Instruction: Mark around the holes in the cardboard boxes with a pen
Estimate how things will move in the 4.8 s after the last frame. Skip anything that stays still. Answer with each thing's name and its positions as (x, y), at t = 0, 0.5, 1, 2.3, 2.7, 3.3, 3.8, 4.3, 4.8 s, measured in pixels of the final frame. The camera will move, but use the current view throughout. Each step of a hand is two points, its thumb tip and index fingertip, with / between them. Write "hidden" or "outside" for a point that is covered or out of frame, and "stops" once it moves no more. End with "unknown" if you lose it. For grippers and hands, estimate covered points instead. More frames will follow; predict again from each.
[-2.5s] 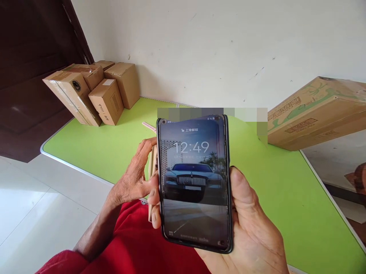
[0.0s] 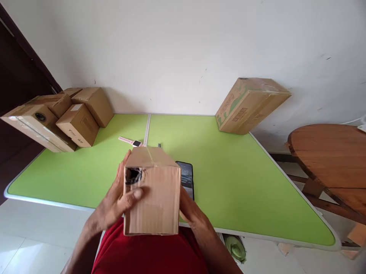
plain cardboard box with torn corner hole: (152, 194) (248, 172) (259, 132) hidden hidden hidden hidden (204, 138) (204, 138)
small printed cardboard box with white label: (78, 126) (78, 126) (78, 126) (78, 126) (78, 126) (89, 126) (92, 128) (128, 164) (147, 200)
left hand: (140, 187)/(129, 152) (248, 174)/(228, 114) (246, 130)/(250, 113) unknown

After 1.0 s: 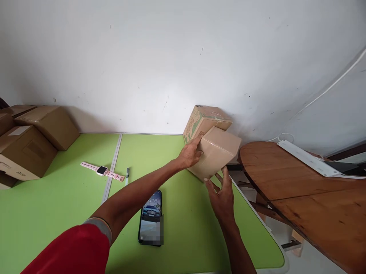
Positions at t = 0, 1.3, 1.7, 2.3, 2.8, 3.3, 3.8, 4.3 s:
plain cardboard box with torn corner hole: (214, 152) hidden hidden hidden hidden (157, 175) stops
small printed cardboard box with white label: (24, 152) (24, 152) (24, 152) (39, 153) (41, 156) (81, 205) (96, 261) (119, 222)
right hand: (204, 174)/(222, 162) (30, 184)/(51, 176) (45, 142)/(53, 142) (53, 132)/(48, 146) (28, 177)/(66, 150) (86, 193)/(98, 192) (130, 219)/(122, 223) (148, 200)/(140, 189)

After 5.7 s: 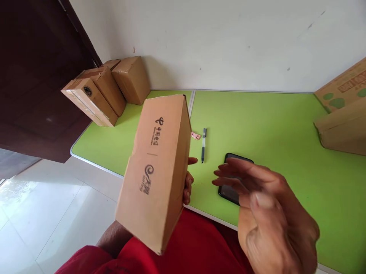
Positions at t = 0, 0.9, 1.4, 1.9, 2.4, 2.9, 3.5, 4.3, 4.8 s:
small printed cardboard box with white label: hidden (200, 199) (181, 194) (186, 193) (197, 199) (197, 199) (198, 197) (193, 195) (187, 191)
black and clear pen: (204, 145) (204, 145) (204, 145) (234, 138) (242, 194) (246, 198) (287, 137) (213, 128) (213, 128)
right hand: (249, 187)/(230, 165) (208, 181)/(205, 177) (219, 150)/(215, 154) (217, 148)/(224, 155) (202, 176)/(201, 172) (194, 180)/(191, 176) (235, 138)/(236, 150) (228, 159)/(251, 167) (224, 177)/(238, 180)

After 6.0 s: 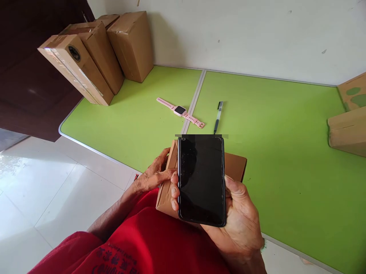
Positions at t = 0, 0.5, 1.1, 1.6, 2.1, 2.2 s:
black smartphone: hidden (198, 184) (261, 187) (219, 169) stops
small printed cardboard box with white label: hidden (191, 182) (177, 174) (167, 164) (305, 195) outside
right hand: (217, 170)/(190, 175) (225, 174)/(190, 178) (288, 179)/(225, 167) (220, 159)/(219, 172) (332, 194)/(272, 167) outside

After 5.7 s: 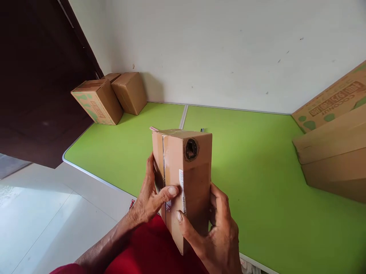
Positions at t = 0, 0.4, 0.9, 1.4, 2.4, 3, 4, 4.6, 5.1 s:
black and clear pen: (204, 130) (204, 130) (204, 130) (204, 130) (204, 130) (204, 130) (204, 130) (201, 143) (216, 181)
narrow taped cardboard box with round hole: (182, 186) (179, 192) (168, 190) (172, 190) (155, 178) (171, 195) (144, 193) (147, 191) (156, 193)
right hand: (180, 206)/(201, 182) (187, 198)/(193, 175) (186, 195)/(186, 168) unknown

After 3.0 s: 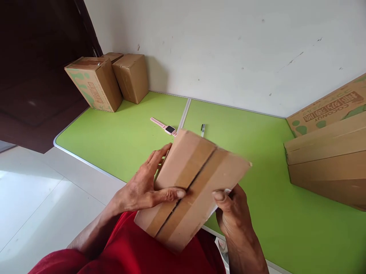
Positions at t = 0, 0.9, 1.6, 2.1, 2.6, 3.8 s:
black and clear pen: (203, 131) (203, 131) (204, 138) (251, 181) (242, 198) (232, 148)
narrow taped cardboard box with round hole: (190, 190) (153, 187) (161, 190) (177, 193) (183, 193) (166, 192)
left hand: (184, 193)/(178, 149) (148, 149)/(151, 142) (158, 147)/(160, 137) (190, 177)/(178, 134) (199, 185)/(184, 136) (170, 163)/(158, 134)
right hand: (212, 186)/(205, 175) (165, 180)/(166, 167) (205, 146)/(207, 149) (212, 162)/(216, 159) (194, 177)/(201, 165) (219, 157)/(225, 166)

